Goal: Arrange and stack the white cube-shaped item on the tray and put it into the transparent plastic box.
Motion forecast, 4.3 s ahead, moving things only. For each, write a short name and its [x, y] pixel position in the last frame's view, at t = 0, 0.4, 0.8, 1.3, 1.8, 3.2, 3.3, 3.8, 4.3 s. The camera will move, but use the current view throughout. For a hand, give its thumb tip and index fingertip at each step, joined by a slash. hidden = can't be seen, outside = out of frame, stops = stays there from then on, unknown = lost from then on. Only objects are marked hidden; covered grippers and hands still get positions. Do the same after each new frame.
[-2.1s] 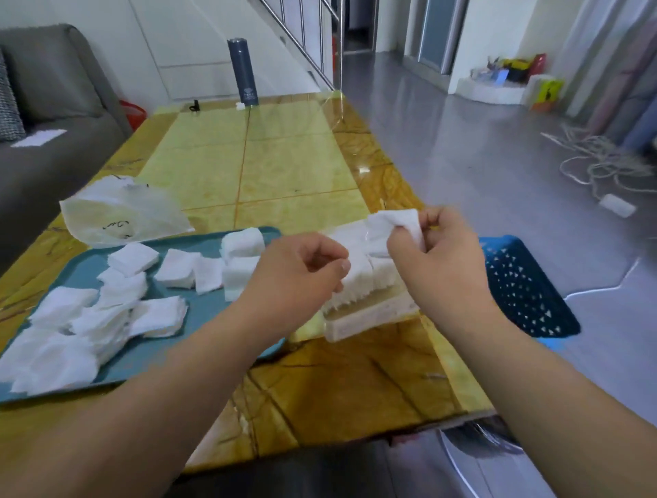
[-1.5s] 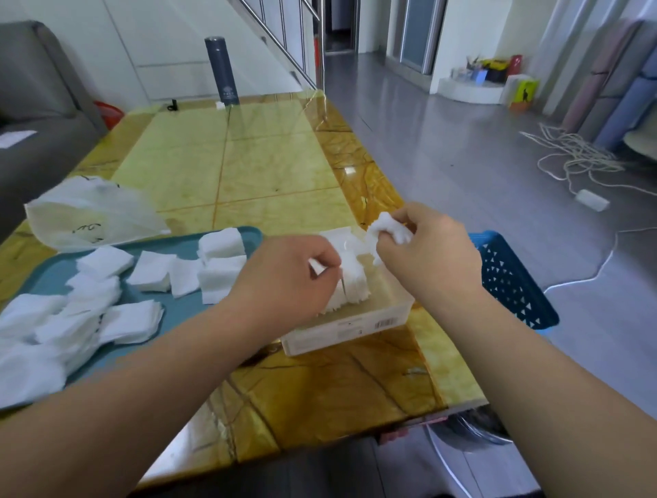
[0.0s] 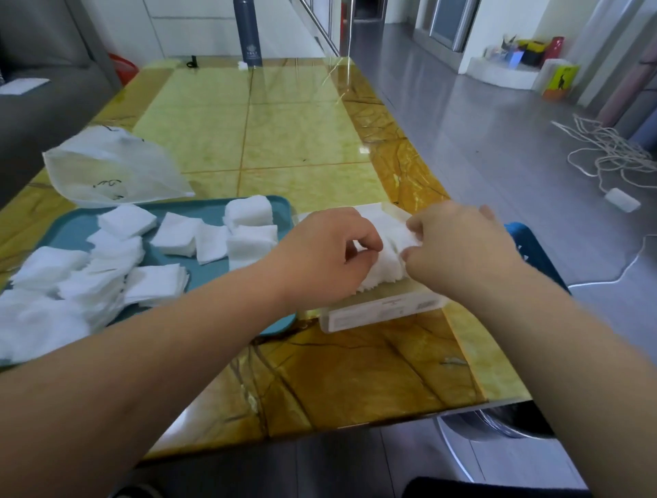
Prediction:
white cotton pad stack: [251, 247] [251, 247] [245, 262] [248, 261] [245, 245] [219, 254] [219, 252] [216, 269] [218, 264]
thin white cotton pad: [211, 242] [213, 248] [214, 253] [205, 286] [176, 258] [199, 256] [197, 254] [200, 272] [203, 267]
left hand: [373, 252]/[379, 253] [207, 256]/[221, 254] [205, 255]/[221, 252] [207, 285]/[211, 248] [183, 253]/[182, 250] [203, 261]/[199, 234] [200, 256]/[202, 235] [186, 249]/[194, 250] [186, 235]/[190, 240]
right hand: [415, 246]/[419, 249] [240, 253]/[233, 230] [239, 258]/[240, 250] [237, 262]/[245, 255] [224, 239]/[226, 231] [220, 247]/[194, 234] [214, 241]/[198, 229] [207, 252]/[199, 248] [214, 245]/[211, 242]

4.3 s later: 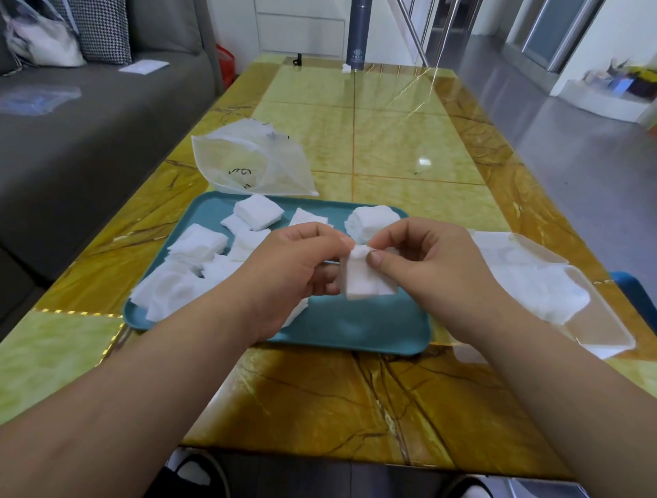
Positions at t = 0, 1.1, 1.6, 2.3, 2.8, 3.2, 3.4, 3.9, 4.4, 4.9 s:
white cotton pad stack: [368, 274] [543, 243] outside [618, 285] [575, 294] [584, 300] [577, 300] [566, 286] stops
thin white cotton pad: [361, 276] [528, 241] [647, 266] [597, 282] [560, 292] [567, 297] hidden hidden hidden hidden
left hand: [353, 243]/[351, 247] [521, 251]/[539, 267] [569, 301]/[589, 275] [569, 321]/[536, 323] [548, 303]/[516, 315] [538, 301]/[525, 310] [547, 301]/[522, 314] [497, 302]/[511, 279] [473, 297]/[470, 293] [347, 293]/[336, 278]
right hand: [372, 255]/[374, 254] [529, 242]/[534, 224] outside [589, 286]/[602, 300] [565, 306]/[589, 311] [557, 315]/[574, 324] [562, 308]/[576, 309] [556, 301]/[561, 305] [494, 303]/[513, 327] [383, 275]/[396, 305]

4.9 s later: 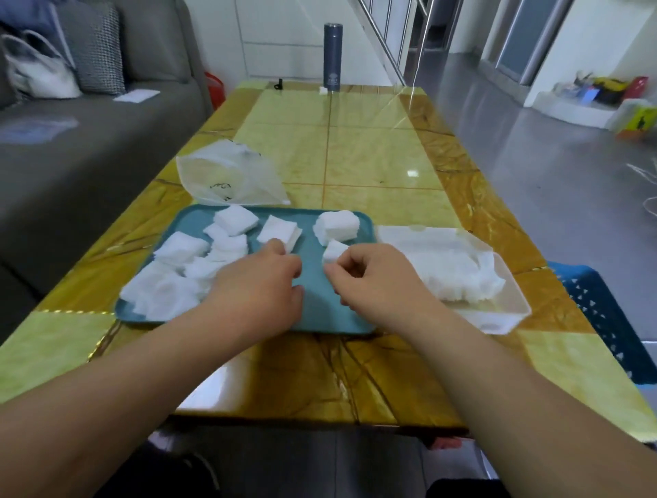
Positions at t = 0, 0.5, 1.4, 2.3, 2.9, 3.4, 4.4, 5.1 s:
folded white cotton pads: [335, 252] [338, 256] [312, 246] [309, 240] [315, 250] [314, 248] [294, 251] [300, 251]
square white cotton pad pile: [264, 284] [264, 284] [264, 284] [264, 284] [264, 268] [264, 277] [256, 272] [256, 272]
left hand: [305, 283]/[298, 271] [283, 289]/[272, 256] [291, 246]/[294, 253] [268, 267]/[270, 239] [273, 257]/[276, 235] [274, 262]/[273, 241] [275, 250]/[273, 245] [274, 231]/[274, 225]
right hand: [331, 264]/[343, 288] [329, 268]/[334, 234] [320, 246]/[310, 236] [306, 238]/[305, 241] [314, 255]/[318, 239] [311, 241]/[310, 234] [308, 254]/[305, 242] [309, 243]/[309, 239]

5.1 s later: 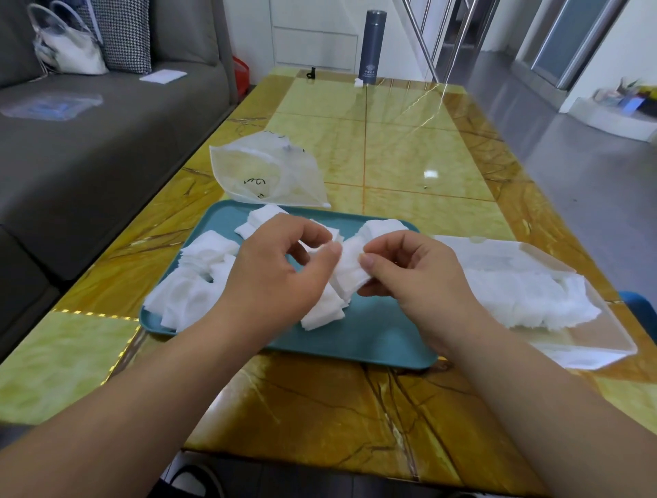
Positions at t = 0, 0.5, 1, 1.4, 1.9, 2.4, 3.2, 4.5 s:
folded white cotton pads: [350, 266] [351, 258] [349, 260] [343, 263] [359, 280] [369, 281] [357, 279] [346, 265]
left hand: [331, 246]/[331, 239] [342, 270]/[343, 263] [351, 283]/[348, 233] [330, 272]/[346, 254] [318, 297]/[312, 271] [330, 277]/[324, 251] [316, 294]/[320, 275] [331, 266]/[330, 237]
right hand: [365, 260]/[366, 256] [370, 283]/[351, 246] [379, 288]/[355, 248] [364, 295]/[351, 258] [363, 284]/[367, 280] [376, 285]/[366, 278] [360, 281]/[356, 275] [351, 267]/[342, 254]

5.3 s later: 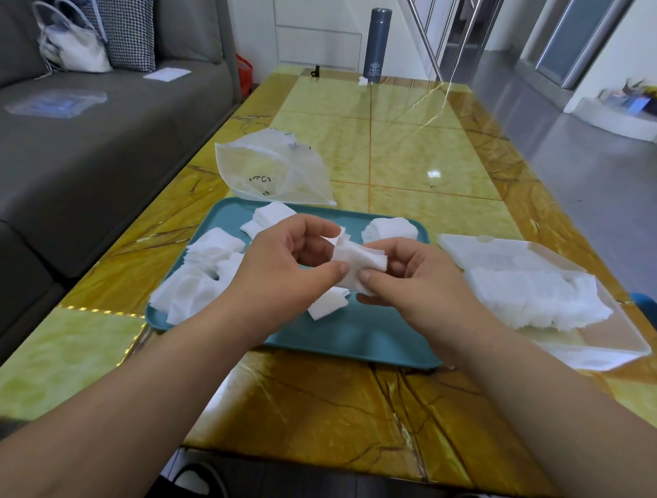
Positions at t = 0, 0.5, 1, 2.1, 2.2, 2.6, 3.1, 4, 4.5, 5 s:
folded white cotton pads: [359, 264] [358, 270] [350, 269] [353, 271] [353, 270] [360, 278] [376, 276] [365, 271] [355, 265] [364, 283]
left hand: [341, 266]/[339, 234] [348, 260]/[349, 260] [319, 234]/[323, 239] [343, 253]/[343, 233] [343, 253]/[341, 232] [351, 271]/[344, 260] [320, 290]/[317, 266] [345, 274]/[345, 265] [345, 266]/[337, 264] [355, 295]/[351, 281]
right hand: [363, 276]/[359, 255] [367, 278]/[355, 252] [368, 275]/[361, 258] [368, 273]/[349, 265] [363, 263]/[347, 264] [367, 284]/[362, 270] [376, 283]/[380, 277] [363, 285]/[357, 262] [361, 274]/[344, 261] [374, 288]/[362, 276]

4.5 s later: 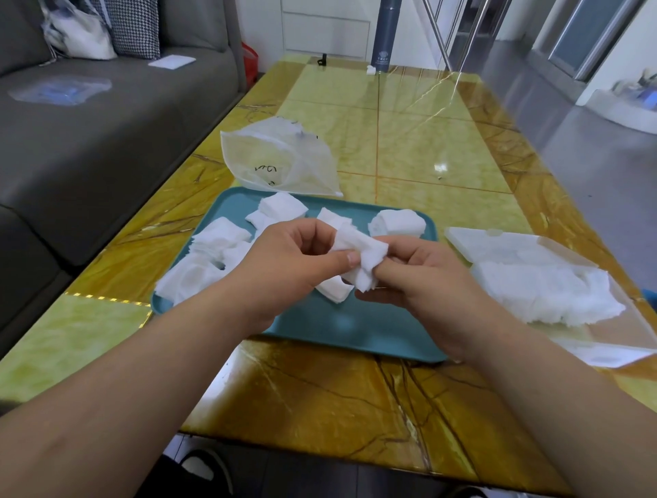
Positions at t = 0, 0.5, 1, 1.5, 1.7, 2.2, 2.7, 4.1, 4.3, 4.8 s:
folded white cotton pads: [362, 257] [370, 275] [379, 284] [390, 274] [389, 274] [389, 275] [380, 280] [376, 274] stops
square white cotton pad pile: [335, 289] [336, 284] [338, 281] [339, 278] [341, 289] [343, 289] [371, 291] [371, 282] [371, 283] [369, 277]
left hand: [352, 258]/[343, 256] [362, 287]/[358, 273] [376, 290]/[370, 289] [338, 273]/[323, 246] [341, 288]/[328, 261] [340, 271]/[346, 267] [361, 273]/[367, 266] [361, 270]/[362, 260] [365, 274]/[364, 262] [364, 267]/[351, 254]
right hand: [368, 265]/[351, 252] [381, 280]/[369, 268] [387, 299]/[380, 239] [399, 271]/[391, 257] [398, 272]/[389, 260] [397, 276]/[388, 256] [386, 281]/[375, 261] [388, 286]/[381, 254] [387, 288]/[375, 257] [390, 278]/[376, 255]

